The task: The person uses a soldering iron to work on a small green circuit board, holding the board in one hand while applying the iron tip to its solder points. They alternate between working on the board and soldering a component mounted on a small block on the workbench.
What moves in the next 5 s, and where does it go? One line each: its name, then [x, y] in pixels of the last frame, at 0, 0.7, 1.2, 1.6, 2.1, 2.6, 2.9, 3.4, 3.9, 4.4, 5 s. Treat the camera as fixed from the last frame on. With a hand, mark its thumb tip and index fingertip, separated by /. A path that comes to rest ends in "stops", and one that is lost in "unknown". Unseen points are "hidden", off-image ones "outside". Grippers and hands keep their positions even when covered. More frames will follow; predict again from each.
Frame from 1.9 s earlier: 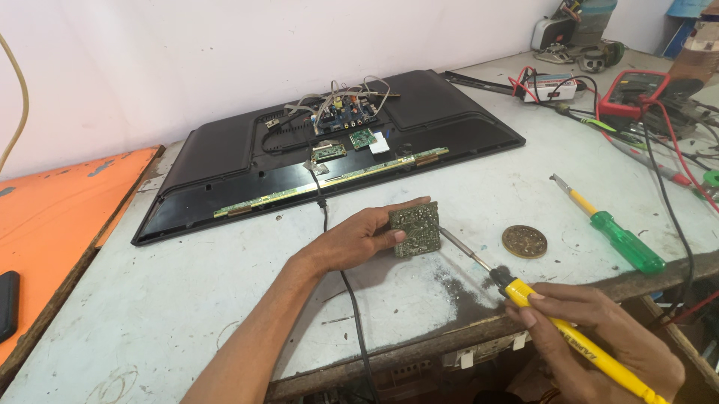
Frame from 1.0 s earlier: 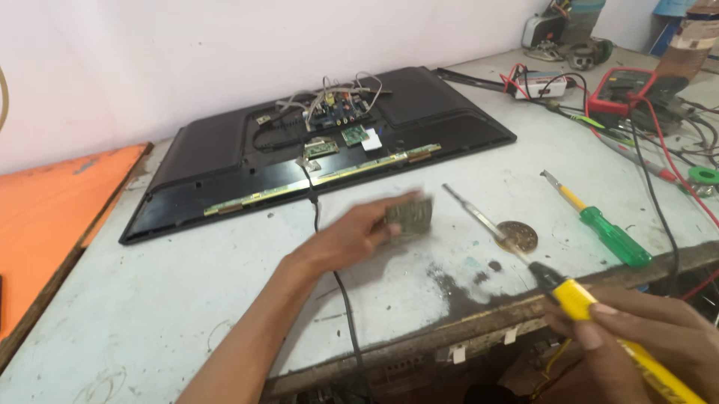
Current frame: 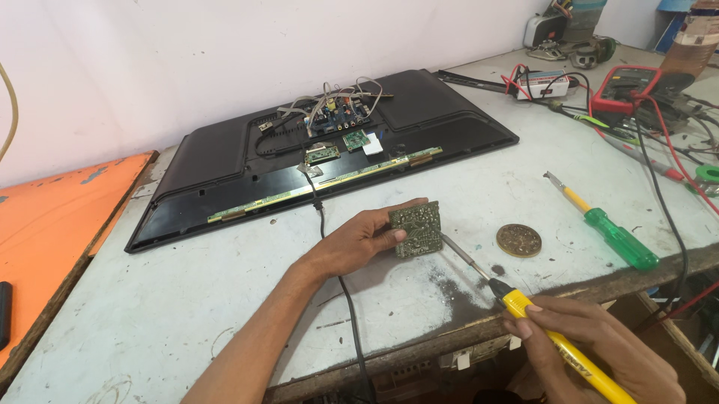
small green circuit board: [417, 230] [416, 230] [416, 230] [417, 228] [420, 214] [431, 227] [432, 225] [431, 227] [430, 226] [427, 226] [424, 226]
yellow soldering iron: [518, 304] [519, 300] [517, 303] [517, 304] [532, 305] [552, 322] [517, 313] [513, 306] [511, 306] [509, 305] [495, 309]
left hand: [407, 235]/[425, 203] [406, 236]/[426, 204] [407, 235]/[427, 204] [408, 235]/[427, 202] [411, 221]/[426, 180] [426, 239]/[437, 200] [425, 237]/[436, 199] [424, 237]/[434, 199] [421, 237]/[434, 201] [418, 237]/[432, 200] [416, 237]/[428, 200]
right hand: [529, 319]/[536, 314] [530, 312]/[534, 310] [526, 319]/[532, 312] [528, 318]/[534, 315] [541, 316]/[544, 298] [569, 329]/[554, 316] [534, 338]/[546, 323] [524, 323]/[532, 311] [525, 314]/[534, 312] [522, 313]/[529, 312] [509, 320]/[515, 317]

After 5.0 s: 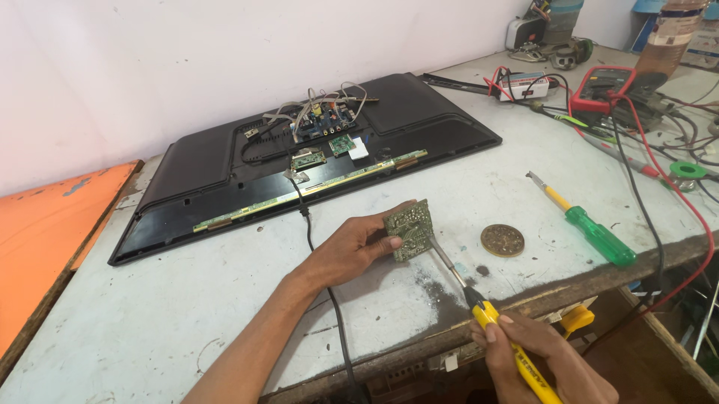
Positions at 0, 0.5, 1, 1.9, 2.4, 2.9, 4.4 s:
yellow soldering iron: [485, 314] [520, 327] [496, 311] [487, 315] [488, 318] [493, 317] [488, 320]
left hand: [402, 242]/[413, 202] [400, 243]/[414, 210] [395, 236]/[410, 208] [396, 240]/[408, 228] [398, 244]/[410, 227] [400, 245]/[413, 223] [408, 248]/[419, 207]
right hand: [500, 325]/[506, 322] [542, 342]/[552, 333] [504, 322]/[511, 311] [487, 328]/[502, 323] [493, 331]/[508, 325] [499, 332]/[510, 324] [505, 333]/[513, 324]

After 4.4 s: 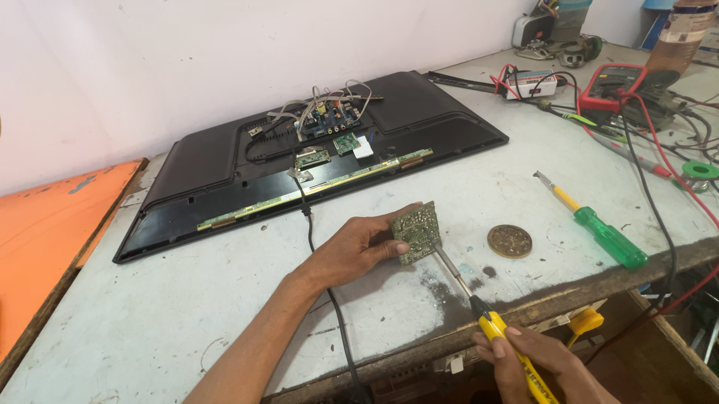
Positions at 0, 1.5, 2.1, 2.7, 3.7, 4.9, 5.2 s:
yellow soldering iron: [492, 325] [519, 345] [501, 335] [495, 333] [505, 323] [505, 333] [500, 327]
left hand: [410, 250]/[422, 208] [412, 253]/[427, 219] [407, 248]/[424, 224] [405, 249]/[421, 228] [405, 247]/[419, 224] [406, 246]/[421, 218] [407, 246]/[422, 225]
right hand: [509, 339]/[518, 330] [545, 362]/[542, 353] [521, 347]/[529, 337] [513, 346]/[523, 336] [521, 340]/[530, 330] [518, 356]/[512, 334] [519, 342]/[529, 341]

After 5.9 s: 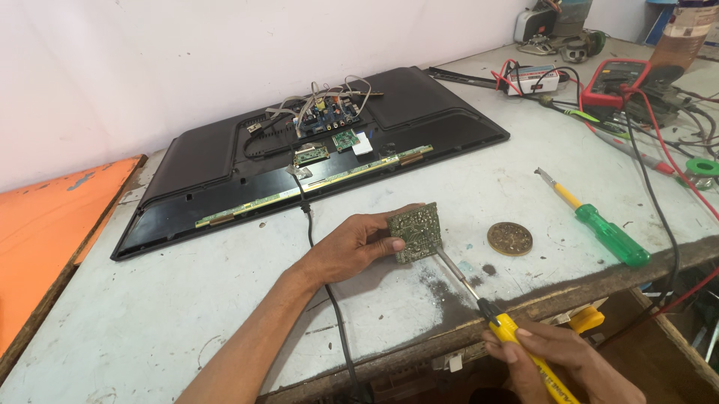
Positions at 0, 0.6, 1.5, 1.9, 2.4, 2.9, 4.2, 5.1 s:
small green circuit board: [417, 233] [416, 233] [416, 229] [416, 229] [415, 229] [416, 201] [414, 227] [413, 230]
yellow soldering iron: [503, 328] [499, 329] [496, 329] [492, 323] [479, 326] [526, 337] [488, 325] [486, 319]
left hand: [405, 247]/[420, 221] [407, 245]/[421, 221] [410, 256]/[419, 201] [411, 256]/[419, 201] [410, 255]/[419, 203] [407, 239]/[412, 182] [402, 243]/[416, 220] [402, 244]/[416, 217]
right hand: [519, 340]/[524, 331] [513, 345]/[519, 334] [523, 341]/[523, 337] [508, 331]/[501, 327] [498, 316]/[501, 320] [551, 338]/[534, 327] [518, 338]/[523, 339] [512, 332]/[517, 326]

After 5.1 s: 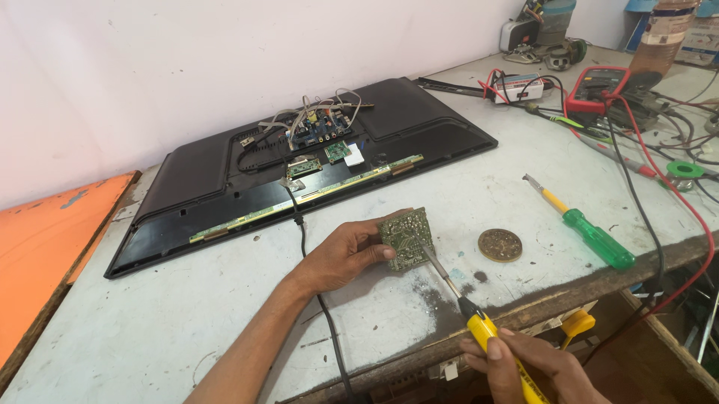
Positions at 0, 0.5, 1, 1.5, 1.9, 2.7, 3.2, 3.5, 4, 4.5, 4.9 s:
small green circuit board: [408, 239] [407, 240] [393, 240] [416, 238] [424, 220] [435, 235] [415, 251] stops
yellow soldering iron: [482, 327] [481, 326] [705, 284] outside outside hidden hidden hidden hidden hidden hidden
green and yellow screwdriver: [573, 219] [573, 219] [573, 219] [573, 219] [573, 219] [573, 219] [597, 234] [511, 324] [497, 319] [493, 319] [491, 316]
left hand: [397, 254]/[411, 226] [397, 253]/[412, 230] [379, 251]/[386, 244] [417, 236]/[422, 206] [436, 224]/[444, 190] [441, 269]/[451, 222] [424, 281]/[428, 226] [418, 278]/[425, 246] [414, 281]/[426, 249] stops
right hand: [508, 339]/[513, 333] [509, 338]/[513, 334] outside/[691, 291] outside outside [606, 221]/[629, 192] [608, 261]/[602, 224] [530, 342]/[511, 301] [507, 342]/[498, 301] [498, 338]/[495, 305] [495, 327]/[492, 301]

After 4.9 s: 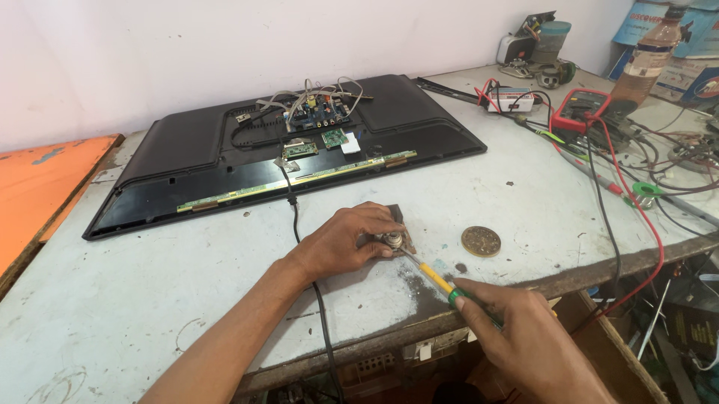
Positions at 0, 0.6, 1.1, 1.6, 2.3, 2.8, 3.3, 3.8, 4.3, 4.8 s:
small green circuit board: [391, 232] [392, 238] [390, 238] [390, 238] [391, 238] [389, 240] [385, 242] [386, 242] [386, 243] [398, 247]
green and yellow screwdriver: [455, 296] [457, 298] [457, 298] [457, 296] [457, 318] [444, 313] [432, 315] [431, 312] [432, 311] [444, 323]
left hand: [391, 259]/[408, 229] [393, 265]/[409, 235] [392, 266]/[406, 235] [390, 264]/[405, 234] [386, 272]/[399, 234] [392, 279]/[395, 240] [390, 281]/[391, 246] [391, 282]/[391, 241] [389, 283]/[390, 243] [396, 283]/[405, 244]
right hand: [457, 300]/[457, 279] [457, 305]/[458, 287] [457, 302]/[452, 303] [456, 299]/[452, 293] [462, 330]/[460, 298] [441, 325]/[448, 304] [423, 329]/[437, 299] [436, 349]/[438, 298] [446, 356]/[439, 297] [448, 339]/[451, 305]

